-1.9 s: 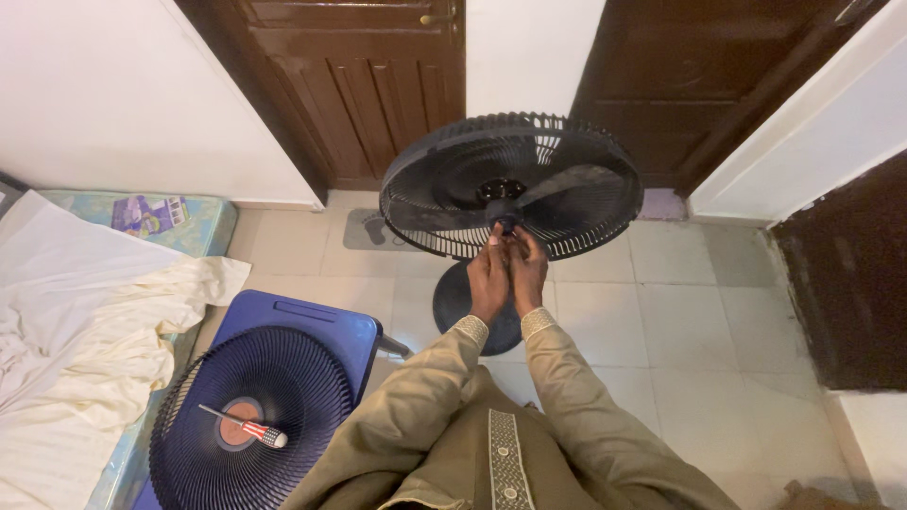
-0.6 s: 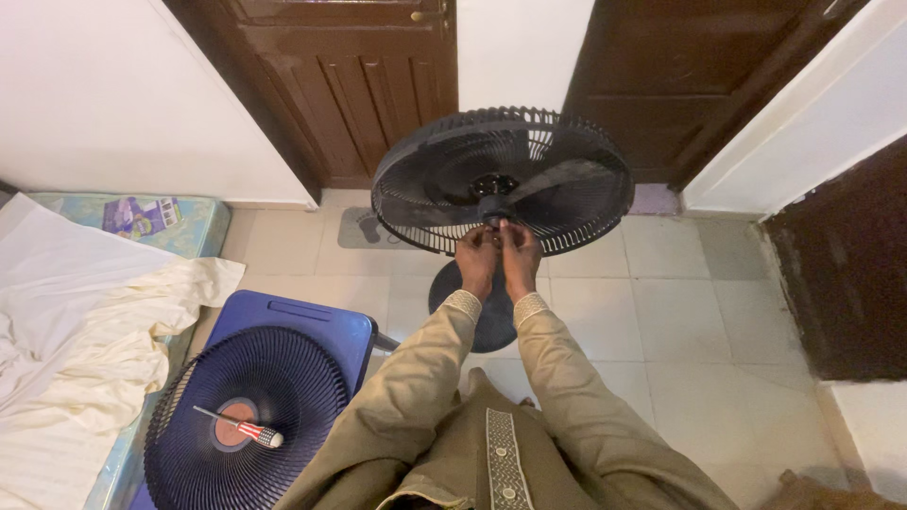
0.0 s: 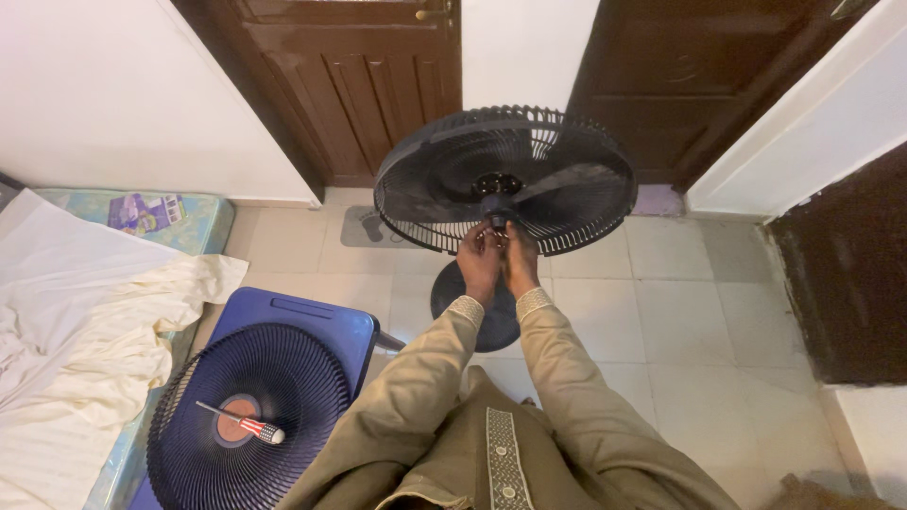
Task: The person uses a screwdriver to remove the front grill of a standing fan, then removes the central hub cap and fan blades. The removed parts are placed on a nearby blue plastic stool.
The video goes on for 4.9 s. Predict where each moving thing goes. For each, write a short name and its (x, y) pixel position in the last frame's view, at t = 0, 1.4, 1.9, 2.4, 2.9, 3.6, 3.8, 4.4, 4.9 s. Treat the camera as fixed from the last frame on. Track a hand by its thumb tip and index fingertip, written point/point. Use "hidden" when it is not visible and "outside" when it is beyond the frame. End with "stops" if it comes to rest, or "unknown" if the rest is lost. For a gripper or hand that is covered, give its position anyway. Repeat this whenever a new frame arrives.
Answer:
small dark round hub cap: (499, 221) (498, 240) (492, 236) (507, 263) (508, 249) (506, 248) (515, 253) (508, 242) (518, 248)
left hand: (489, 233)/(487, 222) (489, 249)/(486, 231) (485, 249)/(484, 223) (497, 275)/(500, 246) (497, 265)/(499, 232) (497, 265)/(493, 230) (496, 262)/(499, 248) (489, 246)/(498, 252) (510, 261)/(513, 233)
right hand: (510, 225)/(504, 226) (504, 251)/(509, 237) (501, 252)/(503, 228) (505, 284)/(512, 255) (508, 267)/(534, 225) (510, 273)/(519, 237) (536, 250)/(523, 252) (512, 257)/(516, 225) (531, 247)/(524, 236)

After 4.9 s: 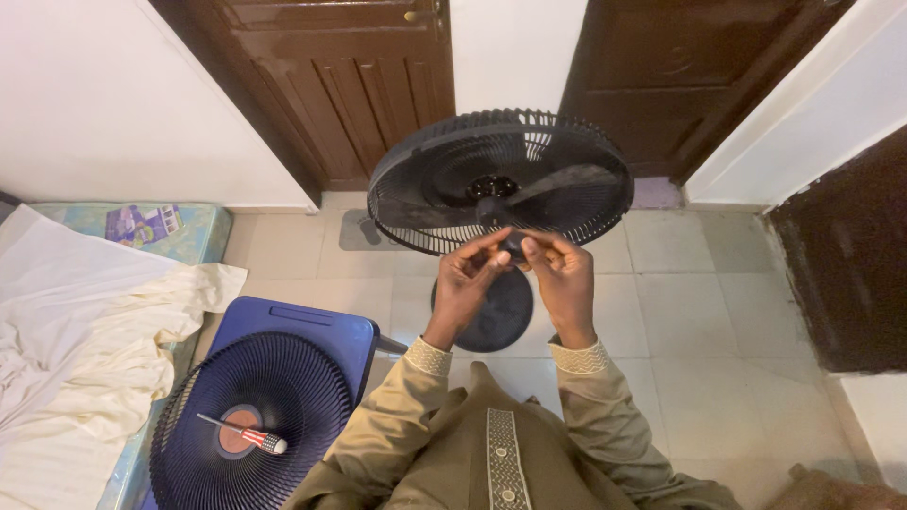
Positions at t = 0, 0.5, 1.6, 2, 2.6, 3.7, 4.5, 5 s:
small dark round hub cap: (514, 245) (508, 240) (461, 249) (359, 264) (263, 351) (247, 389) (251, 391) (252, 404)
red and white handled screwdriver: (254, 436) (254, 436) (254, 436) (254, 436) (254, 436) (265, 407) stops
left hand: (506, 259)/(509, 231) (485, 239)/(504, 238) (451, 263)/(449, 246) (361, 279)/(359, 260) (275, 358)/(281, 351) (307, 409)/(278, 401) (298, 414)/(270, 411) (300, 404)/(263, 408)
right hand: (527, 244)/(520, 233) (527, 246)/(514, 238) (480, 268)/(478, 255) (385, 281)/(382, 240) (287, 352)/(262, 330) (267, 387)/(253, 381) (272, 392)/(256, 381) (293, 384)/(274, 368)

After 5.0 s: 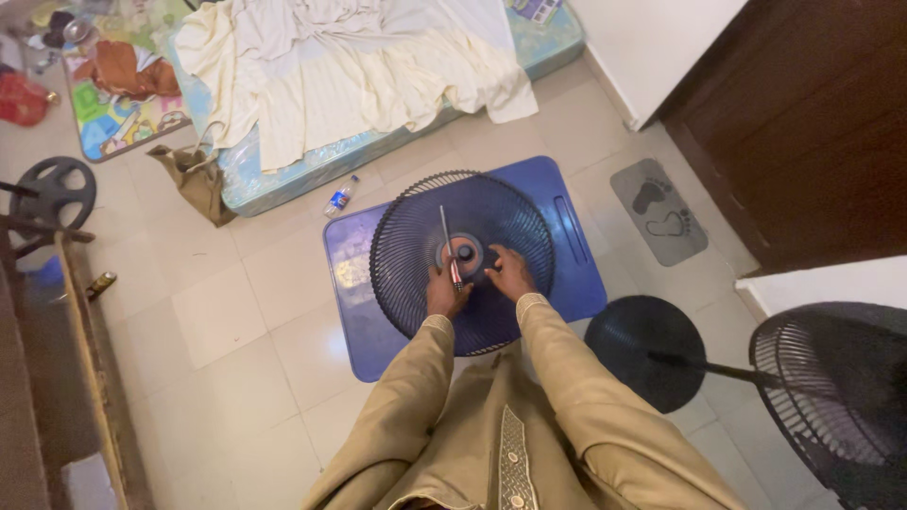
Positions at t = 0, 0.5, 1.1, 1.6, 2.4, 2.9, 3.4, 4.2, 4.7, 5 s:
red and white handled screwdriver: (453, 268) (438, 264) (451, 260) (458, 262) (454, 291) stops
left hand: (471, 286)/(450, 254) (448, 260)/(427, 245) (462, 247)/(444, 256) (480, 253)/(447, 238) (635, 288)/(628, 253) (846, 387)/(784, 343) (891, 440)/(863, 436) outside/(894, 435) outside/(885, 439) (864, 423)/(836, 420)
right hand: (485, 270)/(489, 244) (582, 318)/(592, 300) (639, 450)/(652, 444) (659, 466)/(671, 462) outside (842, 465)/(898, 476) (867, 460)/(894, 458) outside/(867, 429) outside/(877, 447) (902, 465)/(906, 466)

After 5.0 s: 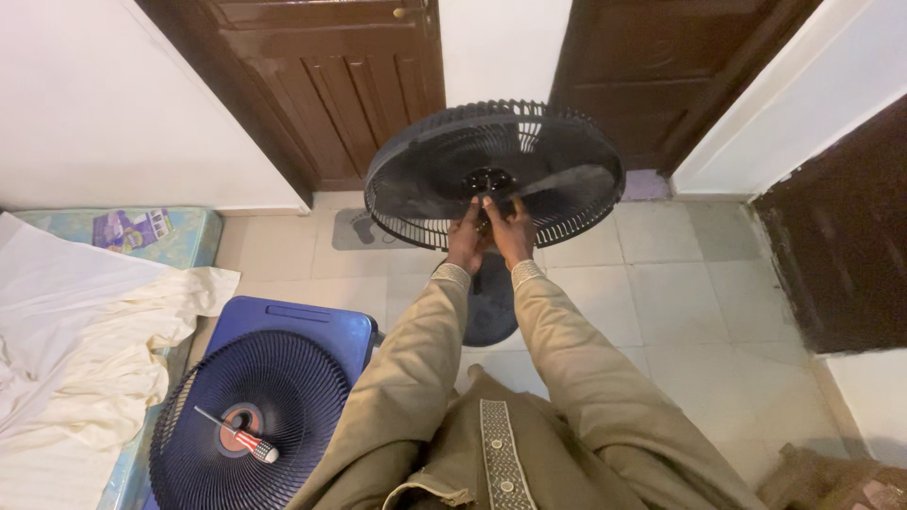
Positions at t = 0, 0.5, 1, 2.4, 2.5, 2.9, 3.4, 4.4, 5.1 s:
three-wing dark fan blade: (486, 203) (485, 204) (487, 206) (495, 262) (499, 267) (503, 274) (491, 263) (490, 264) (528, 273)
left hand: (475, 200)/(477, 211) (484, 199)/(476, 201) (489, 203)/(478, 204) (490, 280)/(477, 247) (491, 289)/(480, 251) (496, 301)/(486, 259) (476, 272)/(472, 262) (470, 269)/(469, 271) (510, 280)/(509, 284)
right hand: (486, 200)/(507, 193) (506, 203)/(499, 206) (510, 203)/(502, 205) (497, 286)/(517, 247) (501, 295)/(519, 253) (508, 303)/(525, 259) (507, 274)/(514, 262) (513, 259)/(502, 278) (553, 272)/(545, 283)

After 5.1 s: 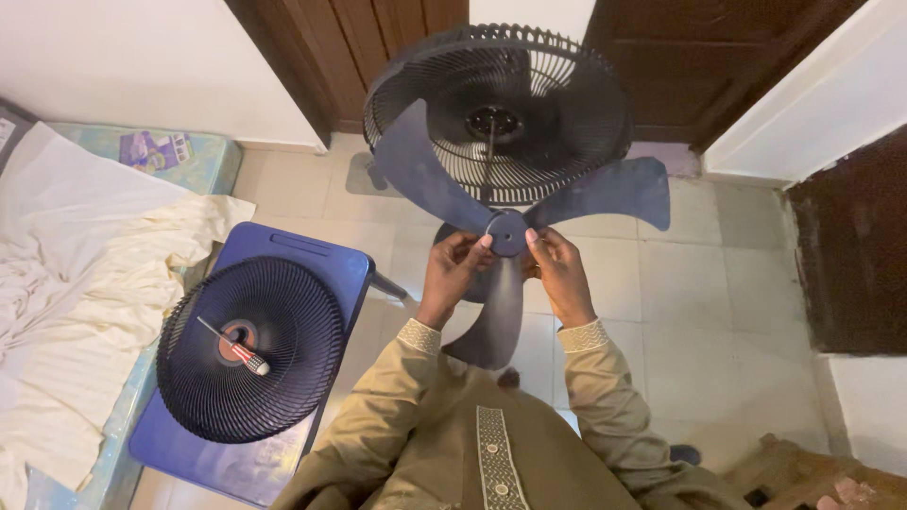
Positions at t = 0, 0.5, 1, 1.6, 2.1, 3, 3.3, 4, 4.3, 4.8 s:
three-wing dark fan blade: (507, 234) (505, 235) (508, 224) (486, 222) (500, 228) (484, 233) (490, 230) (491, 230) (488, 236) (481, 232)
left hand: (488, 239)/(489, 243) (489, 249)/(489, 248) (487, 236)/(473, 234) (479, 245)/(480, 252) (477, 246)/(471, 239) (464, 241)/(467, 240) (471, 244)/(470, 243) (465, 268)/(471, 210) (467, 271)/(466, 208) (468, 257)/(461, 220)
right hand: (532, 234)/(524, 245) (524, 237)/(527, 232) (521, 242)/(514, 231) (497, 234)/(509, 221) (519, 236)/(512, 235) (502, 233)/(503, 246) (508, 239)/(510, 241) (502, 265)/(523, 217) (498, 267)/(522, 226) (494, 266)/(517, 229)

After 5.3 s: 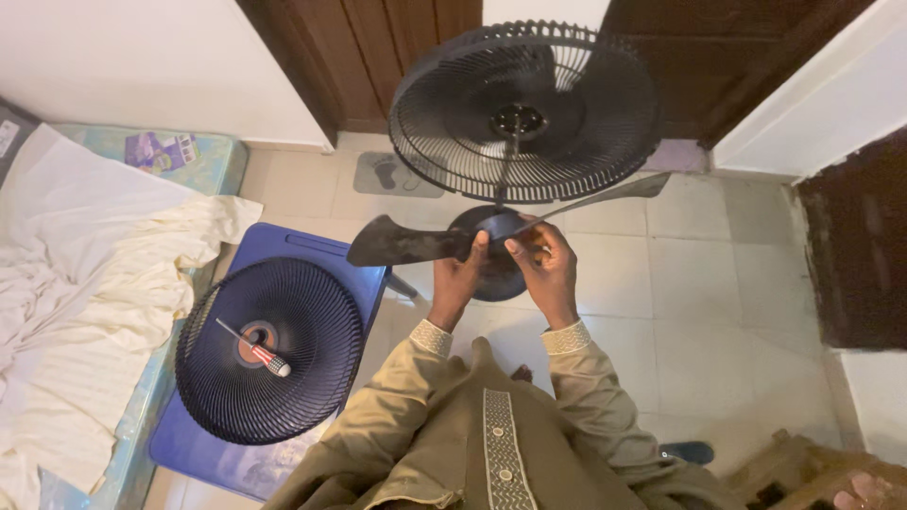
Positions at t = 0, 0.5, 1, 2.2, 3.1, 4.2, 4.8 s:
three-wing dark fan blade: (496, 234) (433, 241) (323, 296) (214, 403) (247, 335) (237, 343) (246, 339)
red and white handled screwdriver: (264, 356) (264, 356) (264, 356) (271, 350) (330, 301) (357, 300) (365, 298)
left hand: (484, 236)/(483, 237) (444, 266)/(432, 264) (336, 307)/(337, 309) (231, 408)/(229, 411) (256, 333)/(260, 338) (245, 342)/(247, 347) (243, 340)/(238, 355)
right hand: (509, 242)/(520, 219) (452, 243)/(460, 227) (345, 287)/(347, 270) (278, 363)/(280, 338) (339, 313)/(346, 303) (363, 310)/(370, 304) (372, 310)/(378, 301)

